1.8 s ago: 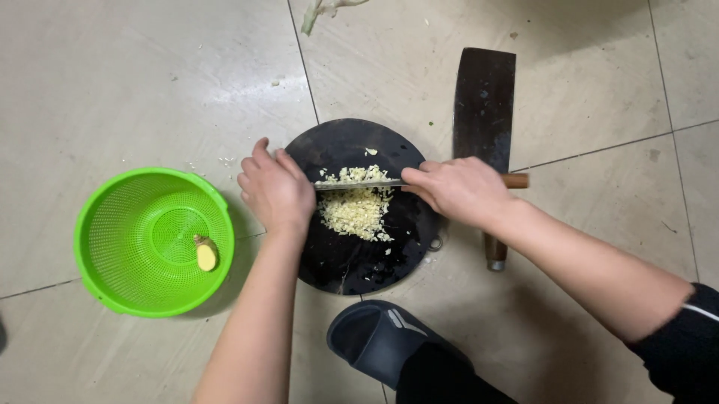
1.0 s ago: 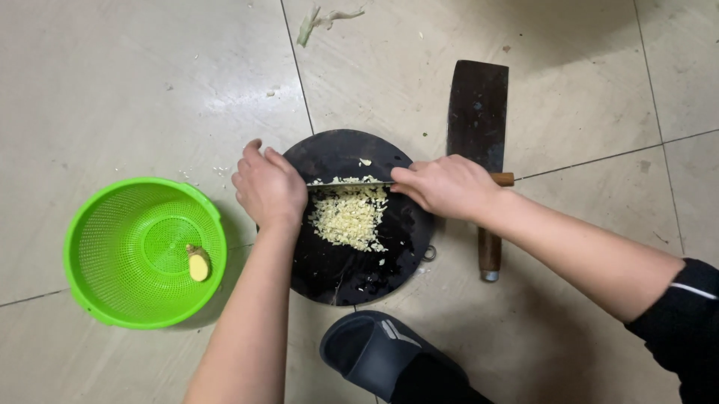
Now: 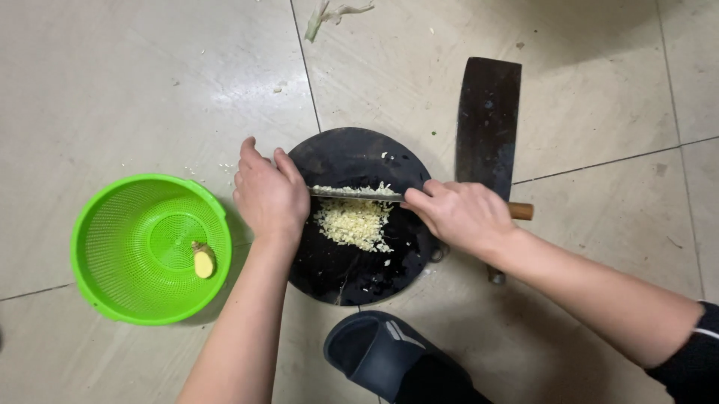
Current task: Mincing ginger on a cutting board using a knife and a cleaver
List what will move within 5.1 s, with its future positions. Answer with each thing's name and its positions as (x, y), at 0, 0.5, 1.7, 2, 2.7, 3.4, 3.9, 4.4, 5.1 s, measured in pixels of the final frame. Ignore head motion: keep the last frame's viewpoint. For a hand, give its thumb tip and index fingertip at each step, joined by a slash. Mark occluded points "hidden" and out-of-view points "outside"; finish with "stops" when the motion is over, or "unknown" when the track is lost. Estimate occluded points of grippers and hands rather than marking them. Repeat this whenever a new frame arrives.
narrow kitchen knife with wooden handle: (391, 198) (380, 203) (393, 240) (380, 235) (438, 267) (416, 236) (411, 239) (418, 256) (430, 268)
pile of minced ginger: (355, 219) (355, 219) (365, 203) (366, 201) (362, 202) (356, 214) (356, 214) (359, 214) (366, 213)
left hand: (280, 152)/(251, 142) (277, 153)/(254, 147) (296, 169)/(285, 143) (441, 278)/(429, 224) (385, 247)/(366, 196) (448, 327)/(425, 264) (430, 288)/(405, 229) (411, 265)/(381, 212) (394, 243)/(353, 202)
right hand: (413, 203)/(414, 198) (402, 207)/(405, 205) (416, 269)/(428, 247) (429, 281)/(437, 262) (466, 306)/(480, 299) (441, 262)/(423, 256) (437, 267)/(420, 266) (446, 280)/(424, 280) (455, 300)/(438, 295)

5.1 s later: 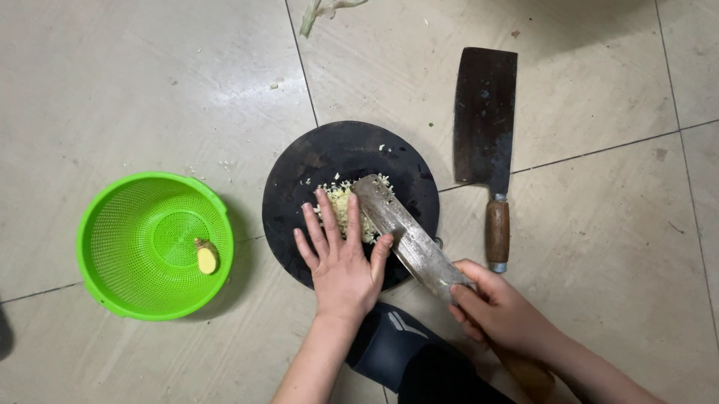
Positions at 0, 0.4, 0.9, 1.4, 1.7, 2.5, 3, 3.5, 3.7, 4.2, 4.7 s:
narrow kitchen knife with wooden handle: (427, 260) (416, 256) (393, 270) (399, 256) (411, 244) (395, 279) (410, 274) (407, 238) (397, 254) (404, 242) (428, 203)
left hand: (390, 237)/(349, 197) (292, 230)/(350, 199) (278, 238)/(350, 209) (279, 239)/(348, 213) (274, 238)/(354, 220) (238, 226)/(264, 200) (243, 231)/(256, 212) (239, 232)/(253, 215) (238, 230)/(250, 214) (254, 230)/(249, 214) (266, 223)/(244, 208)
right hand: (453, 292)/(436, 287) (452, 301)/(442, 278) (438, 301)/(418, 275) (438, 289)/(420, 265) (444, 280)/(428, 253) (436, 301)/(421, 285) (447, 278)/(436, 270) (443, 244)/(431, 236) (430, 267)/(423, 261) (445, 271)/(432, 251) (434, 244)/(430, 226)

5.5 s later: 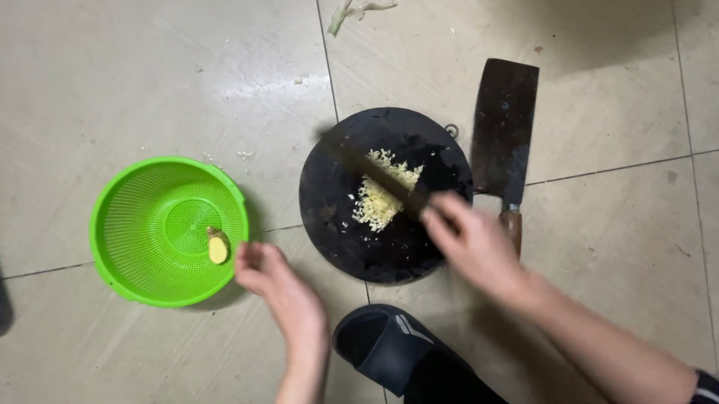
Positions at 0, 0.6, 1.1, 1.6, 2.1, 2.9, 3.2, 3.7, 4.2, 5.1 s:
narrow kitchen knife with wooden handle: (402, 193) (413, 228) (433, 199) (423, 189) (406, 131) (419, 191) (401, 235) (402, 224) (401, 219) (407, 215)
left hand: (265, 251)/(245, 246) (268, 239)/(249, 227) (263, 240)/(246, 228) (271, 240)/(253, 228) (274, 241)/(255, 229) (260, 231)/(251, 217) (307, 143)/(298, 131) (345, 127)/(318, 115) (344, 122)/(316, 115) (343, 113)/(316, 111)
right hand: (432, 219)/(425, 204) (439, 248)/(431, 240) (463, 228)/(449, 202) (460, 219)/(436, 194) (444, 142)/(421, 128) (475, 212)/(450, 192) (427, 261)/(420, 244) (426, 242)/(428, 238) (427, 239)/(427, 233) (440, 232)/(426, 219)

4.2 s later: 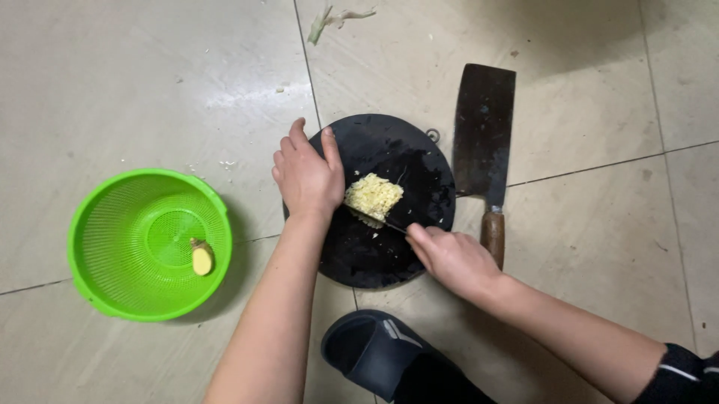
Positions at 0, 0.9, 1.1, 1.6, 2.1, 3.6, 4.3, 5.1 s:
narrow kitchen knife with wooden handle: (389, 224) (395, 220) (391, 224) (394, 221) (394, 217) (393, 212) stops
left hand: (329, 130)/(302, 124) (328, 121)/(301, 120) (335, 123)/(305, 116) (338, 122)/(309, 115) (338, 124)/(308, 120) (333, 118)/(297, 113) (340, 113)/(300, 110) (332, 115)/(291, 111)
right hand: (415, 243)/(415, 237) (428, 235)/(414, 223) (418, 244)/(409, 233) (419, 237)/(414, 228) (416, 239)/(424, 237) (415, 234)/(429, 232) (412, 232)/(421, 230) (417, 231)/(431, 232)

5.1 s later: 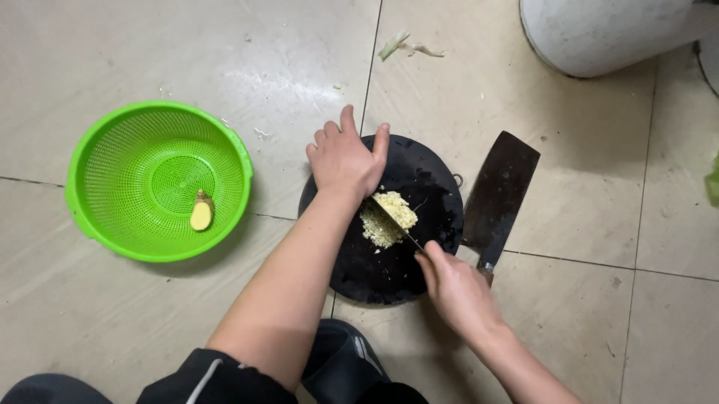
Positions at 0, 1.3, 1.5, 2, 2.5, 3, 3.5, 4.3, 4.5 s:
right hand: (421, 262)/(432, 268) (420, 256)/(426, 258) (411, 258)/(419, 260) (420, 258)/(429, 261) (422, 258)/(432, 262) (419, 258)/(427, 260) (417, 259)/(424, 261) (427, 251)/(437, 256) (425, 254)/(435, 260)

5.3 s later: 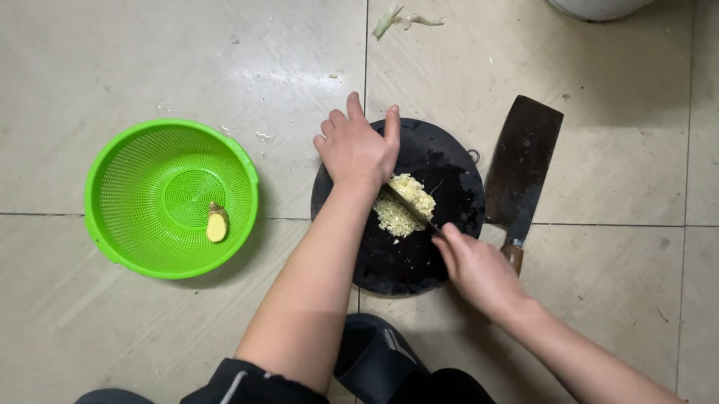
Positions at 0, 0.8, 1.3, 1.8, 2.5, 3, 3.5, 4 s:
narrow kitchen knife with wooden handle: (425, 220) (432, 211) (435, 217) (428, 219) (433, 215) (437, 213) (434, 214) (439, 209)
right hand: (437, 246)/(446, 248) (449, 237)/(455, 235) (452, 241)/(460, 243) (441, 245)/(448, 244) (448, 238)/(456, 238) (453, 235)/(462, 236) (447, 236)/(458, 237) (457, 231)/(466, 236)

